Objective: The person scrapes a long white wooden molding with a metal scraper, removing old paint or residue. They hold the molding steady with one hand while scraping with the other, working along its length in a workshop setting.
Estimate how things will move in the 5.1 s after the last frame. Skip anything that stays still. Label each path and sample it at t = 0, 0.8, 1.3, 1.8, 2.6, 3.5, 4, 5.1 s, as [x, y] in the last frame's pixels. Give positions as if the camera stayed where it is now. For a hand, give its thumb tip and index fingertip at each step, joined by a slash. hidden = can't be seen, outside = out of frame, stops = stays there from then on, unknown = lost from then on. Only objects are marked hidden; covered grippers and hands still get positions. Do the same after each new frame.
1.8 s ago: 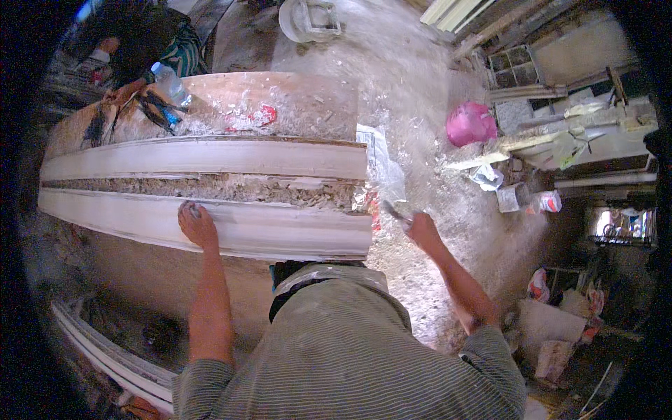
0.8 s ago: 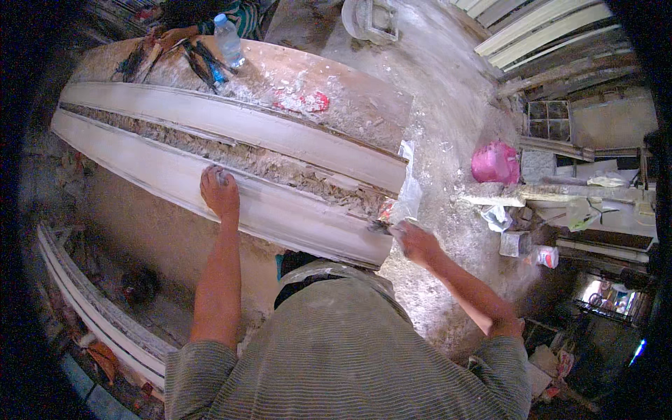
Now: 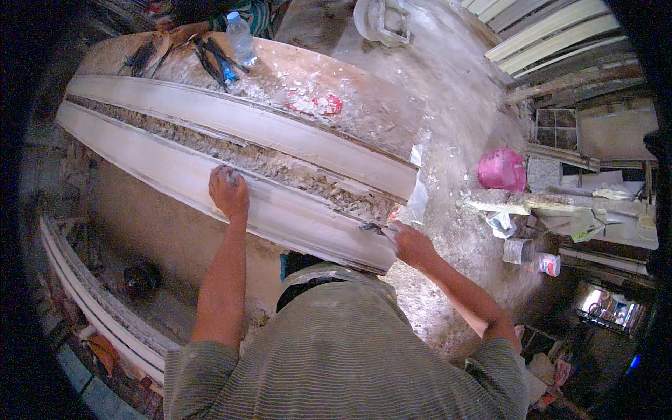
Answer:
small brush-like scraping tool: [380, 230] [317, 203] [223, 169] [374, 221] [312, 202] [234, 169] [287, 182] [172, 149]
small whitish sanding piece: [231, 176] [221, 182] [222, 188] [203, 200] [208, 285] [213, 257] [191, 200] [146, 252]
left hand: [235, 177]/[229, 170] [226, 177]/[219, 174] [226, 181]/[223, 186] [204, 196]/[203, 196] [199, 278]/[201, 278] [213, 251]/[215, 248] [197, 192]/[192, 196] [135, 246]/[139, 243]
right hand: [394, 242]/[389, 233] [338, 213]/[337, 210] [239, 178]/[242, 176] [376, 234]/[381, 231] [322, 222]/[327, 215] [245, 189]/[248, 182] [304, 197]/[301, 186] [173, 163]/[181, 159]

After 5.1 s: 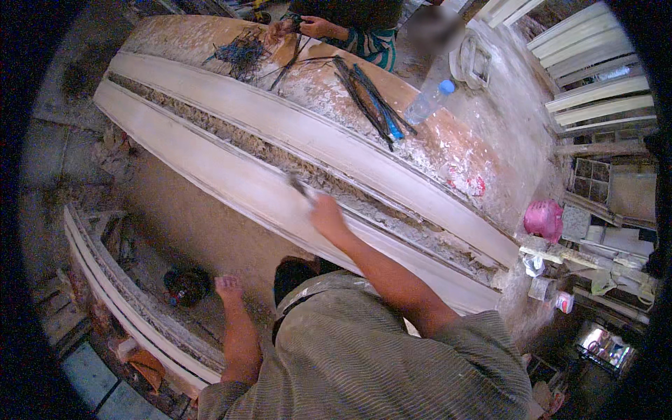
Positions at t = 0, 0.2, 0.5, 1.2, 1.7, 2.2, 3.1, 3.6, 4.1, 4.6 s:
small brush-like scraping tool: [303, 191] [263, 166] [363, 215] [278, 171] [252, 154] [261, 162] [219, 145] [175, 121] [168, 110] [241, 156]
small whitish sanding piece: [229, 282] [209, 272] [210, 275] [214, 284] [216, 268] [193, 280] [157, 191] [145, 179] [142, 168] [143, 178]
left hand: [213, 275]/[220, 271] [202, 288]/[200, 279] [190, 319]/[184, 314] [208, 270]/[212, 273] [210, 259]/[216, 258] [187, 273]/[190, 271] [159, 188]/[161, 187] [147, 175]/[149, 175] [144, 165]/[147, 165] [144, 175]/[146, 174]
right hand: [308, 211]/[313, 204] [269, 177]/[273, 174] [381, 233]/[381, 225] [295, 187]/[296, 184] [267, 161]/[268, 157] [273, 171]/[277, 169] [227, 166]/[228, 155] [181, 138]/[182, 130] [173, 128]/[177, 115] [244, 171]/[249, 161]

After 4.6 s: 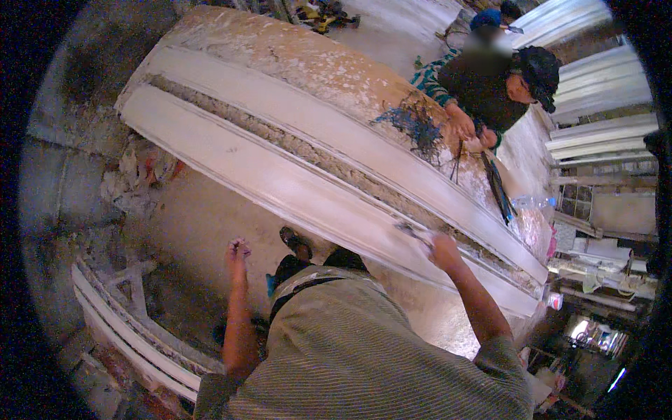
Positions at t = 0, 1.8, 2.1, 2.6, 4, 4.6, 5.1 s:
small brush-like scraping tool: [415, 234] [361, 197] [450, 241] hidden [516, 251] [519, 252] [483, 219]
small whitish sanding piece: [239, 247] [432, 335] [402, 362] [429, 371] [433, 255] [439, 260] [436, 260]
left hand: [241, 243]/[242, 241] [345, 203]/[349, 189] [444, 246]/[441, 237] [495, 268]/[487, 264] [439, 252]/[429, 253] [442, 255]/[437, 254] [440, 256]/[435, 253]
right hand: [427, 250]/[425, 241] [428, 326]/[431, 320] [406, 358]/[408, 356] [431, 366]/[432, 366] [522, 259]/[522, 251] [523, 261]/[522, 251] [487, 225]/[484, 226]

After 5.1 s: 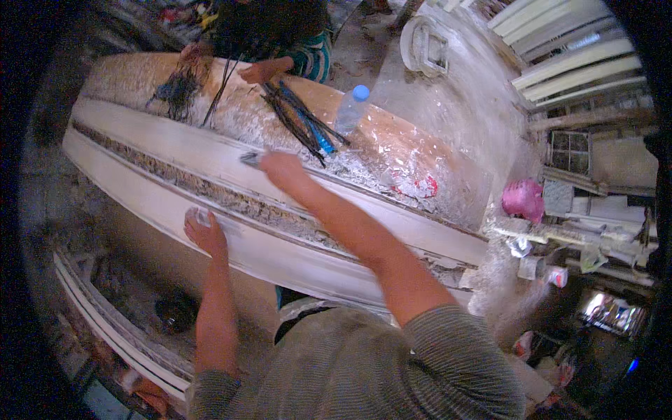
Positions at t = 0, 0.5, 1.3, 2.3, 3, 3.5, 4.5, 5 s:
small brush-like scraping tool: [256, 161] [408, 203] [307, 165] [325, 177] [187, 131] [158, 119] [203, 126] [114, 107]
small whitish sanding piece: [202, 217] [204, 217] [173, 248] [114, 200] [112, 170] [113, 168] [106, 162] [96, 145]
left hand: [210, 214]/[196, 210] [211, 213]/[197, 210] [177, 244]/[170, 241] [119, 197]/[116, 195] [116, 166]/[110, 165] [118, 166]/[111, 165] [113, 162]/[106, 159] [103, 144]/[98, 142]
right hand: [268, 167]/[270, 169] [404, 214]/[406, 205] [324, 183]/[325, 168] [318, 186]/[329, 184] [190, 139]/[197, 130] [170, 123]/[171, 118] [197, 135]/[208, 130] [116, 115]/[120, 112]

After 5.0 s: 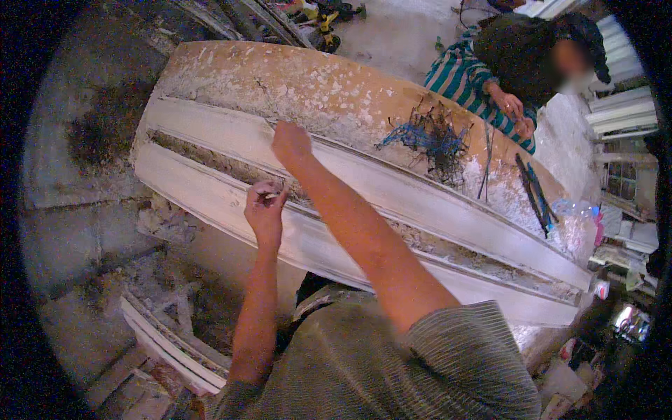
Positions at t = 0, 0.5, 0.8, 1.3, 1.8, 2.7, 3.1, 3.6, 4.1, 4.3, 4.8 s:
small brush-like scraping tool: [273, 125] [417, 263] [368, 242] [283, 201] [201, 168] [270, 195] [207, 178] [262, 198] [154, 153] [163, 162] [384, 247]
small whitish sanding piece: [269, 193] [309, 235] [275, 234] [238, 227] [208, 220] [204, 221] [196, 220] [183, 208] [156, 194] [162, 197] [210, 188]
left hand: [284, 193]/[274, 189] [322, 245]/[312, 242] [293, 236]/[283, 237] [247, 233]/[240, 227] [214, 220]/[211, 216] [213, 220]/[209, 216] [205, 221]/[202, 216] [190, 206]/[188, 202] [161, 193]/[160, 188] [169, 197]/[166, 191] [214, 207]/[206, 186]
right hand: [280, 140]/[286, 135] [433, 279]/[424, 261] [381, 257]/[379, 247] [304, 215]/[306, 211] [216, 172]/[216, 167] [286, 223]/[277, 200] [224, 194]/[222, 188] [271, 222]/[270, 208] [159, 167]/[161, 162] [168, 175]/[167, 166] [383, 260]/[386, 251]

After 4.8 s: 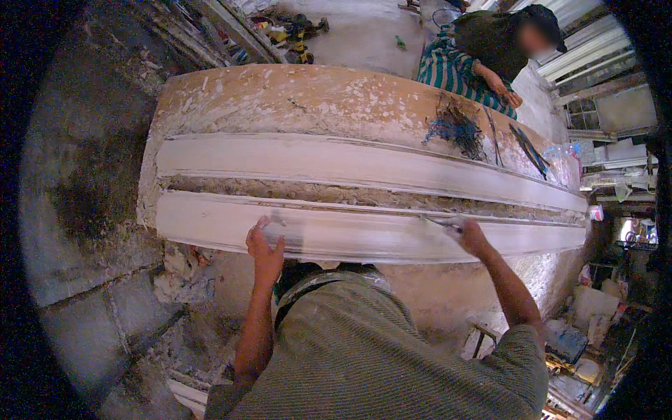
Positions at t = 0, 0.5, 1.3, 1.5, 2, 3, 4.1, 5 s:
small brush-like scraping tool: [445, 225] [252, 201] [187, 193] [175, 192] [242, 189] [376, 155] [299, 144] [291, 148]
small whitish sanding piece: [271, 223] [231, 230] [202, 232] [200, 236] [206, 230] [216, 216] [214, 215] [210, 215]
left hand: [281, 241]/[266, 221] [255, 243]/[234, 227] [230, 243]/[203, 230] [225, 244]/[200, 231] [228, 243]/[209, 227] [245, 225]/[217, 209] [236, 227]/[218, 207] [233, 227]/[214, 209]
right hand: [449, 235]/[447, 228] [264, 216]/[267, 210] [201, 195]/[200, 189] [192, 195]/[191, 189] [254, 204]/[252, 194] [391, 172]/[394, 161] [320, 147]/[318, 142] [310, 154]/[311, 152]

